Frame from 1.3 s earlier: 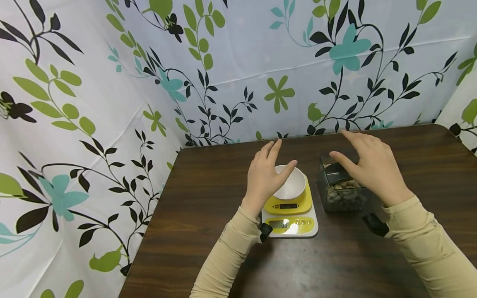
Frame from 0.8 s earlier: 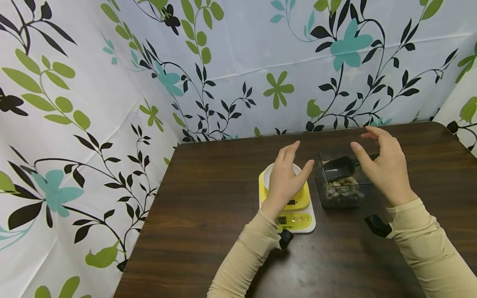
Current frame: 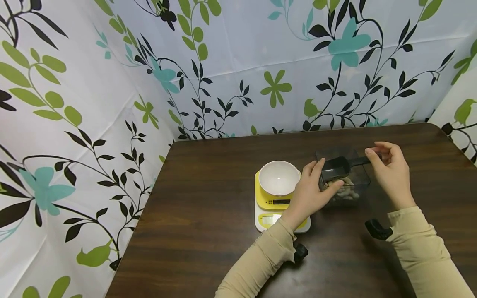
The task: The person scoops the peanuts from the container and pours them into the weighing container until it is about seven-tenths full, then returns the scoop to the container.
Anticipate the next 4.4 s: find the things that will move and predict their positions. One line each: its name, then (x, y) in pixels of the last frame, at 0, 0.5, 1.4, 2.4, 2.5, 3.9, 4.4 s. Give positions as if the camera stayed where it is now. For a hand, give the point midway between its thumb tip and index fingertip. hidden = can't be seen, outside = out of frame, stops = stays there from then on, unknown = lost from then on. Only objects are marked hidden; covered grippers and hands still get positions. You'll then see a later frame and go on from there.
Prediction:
black plastic scoop: (347, 166) (347, 167) (352, 152) (351, 163) (352, 166) (351, 167) (347, 167)
right hand: (366, 147) (362, 155) (366, 139) (360, 153) (360, 153) (359, 157) (355, 156)

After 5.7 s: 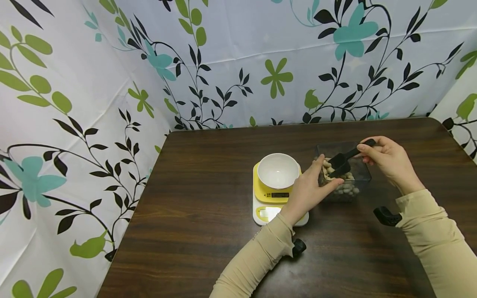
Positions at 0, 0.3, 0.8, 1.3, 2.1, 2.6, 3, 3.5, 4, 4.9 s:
black plastic scoop: (347, 159) (347, 160) (349, 163) (351, 162) (351, 163) (356, 163) (357, 162) (358, 161) (358, 154) (313, 143)
scoopful of peanuts: hidden hidden (330, 169) (332, 169) (332, 170) (334, 165) (335, 164) (336, 163) (334, 157) (293, 150)
right hand: (355, 147) (356, 151) (365, 154) (369, 155) (370, 155) (374, 157) (375, 157) (377, 156) (376, 149) (330, 136)

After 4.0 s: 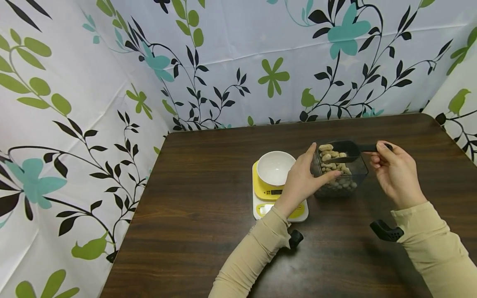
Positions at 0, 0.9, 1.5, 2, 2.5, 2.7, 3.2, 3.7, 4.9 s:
black plastic scoop: (354, 150) (310, 140) (304, 146) (302, 149) (300, 151) (300, 151) (301, 152) (300, 152) (346, 134)
scoopful of peanuts: (331, 153) (290, 147) (286, 153) (286, 156) (285, 160) (283, 164) (276, 174) stops
left hand: (322, 156) (275, 147) (269, 163) (269, 168) (269, 168) (269, 168) (269, 168) (269, 167) (307, 150)
right hand: (371, 144) (326, 133) (318, 136) (315, 137) (313, 139) (311, 138) (310, 138) (310, 139) (365, 119)

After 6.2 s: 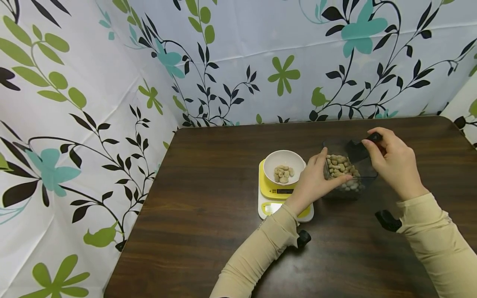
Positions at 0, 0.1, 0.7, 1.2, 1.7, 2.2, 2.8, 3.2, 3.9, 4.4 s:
black plastic scoop: (361, 148) (358, 151) (357, 154) (357, 157) (355, 158) (353, 156) (352, 157) (352, 157) (356, 159) (362, 158)
right hand: (361, 138) (359, 141) (361, 143) (365, 144) (365, 147) (367, 144) (366, 147) (368, 148) (373, 149) (381, 149)

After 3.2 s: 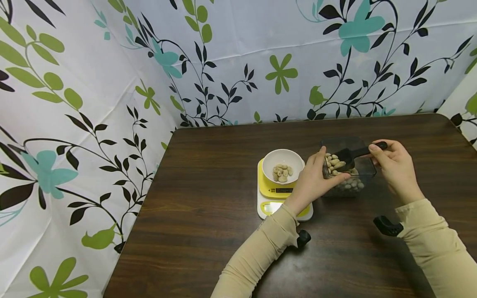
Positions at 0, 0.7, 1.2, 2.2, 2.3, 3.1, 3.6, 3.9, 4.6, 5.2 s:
black plastic scoop: (350, 156) (354, 158) (360, 156) (365, 154) (365, 151) (338, 134) (315, 138) (311, 141) (309, 146) (308, 148)
scoopful of peanuts: (335, 163) (337, 162) (341, 160) (346, 157) (345, 154) (319, 140) (297, 144) (295, 148) (293, 154) (285, 164)
left hand: (331, 159) (332, 158) (332, 159) (332, 159) (332, 158) (305, 146) (280, 152) (276, 159) (275, 165) (275, 166)
right hand: (366, 146) (371, 147) (378, 148) (383, 146) (384, 145) (357, 125) (329, 128) (326, 131) (323, 134) (319, 132)

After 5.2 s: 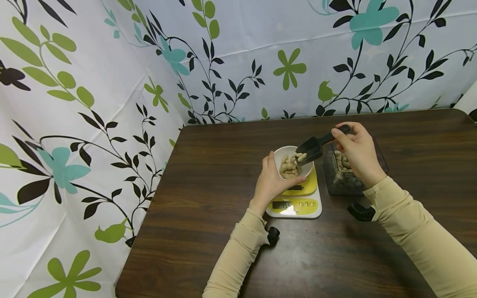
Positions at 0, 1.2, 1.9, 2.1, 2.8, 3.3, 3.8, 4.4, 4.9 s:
black plastic scoop: (317, 145) (354, 124) (375, 135) (371, 139) (364, 147) (363, 146) (365, 149) (365, 152) (361, 154)
left hand: (283, 163) (310, 146) (341, 150) (343, 153) stops
right hand: (329, 129) (373, 106) (385, 115) (378, 118) (362, 134) (361, 133) (367, 134) (374, 137) (370, 139)

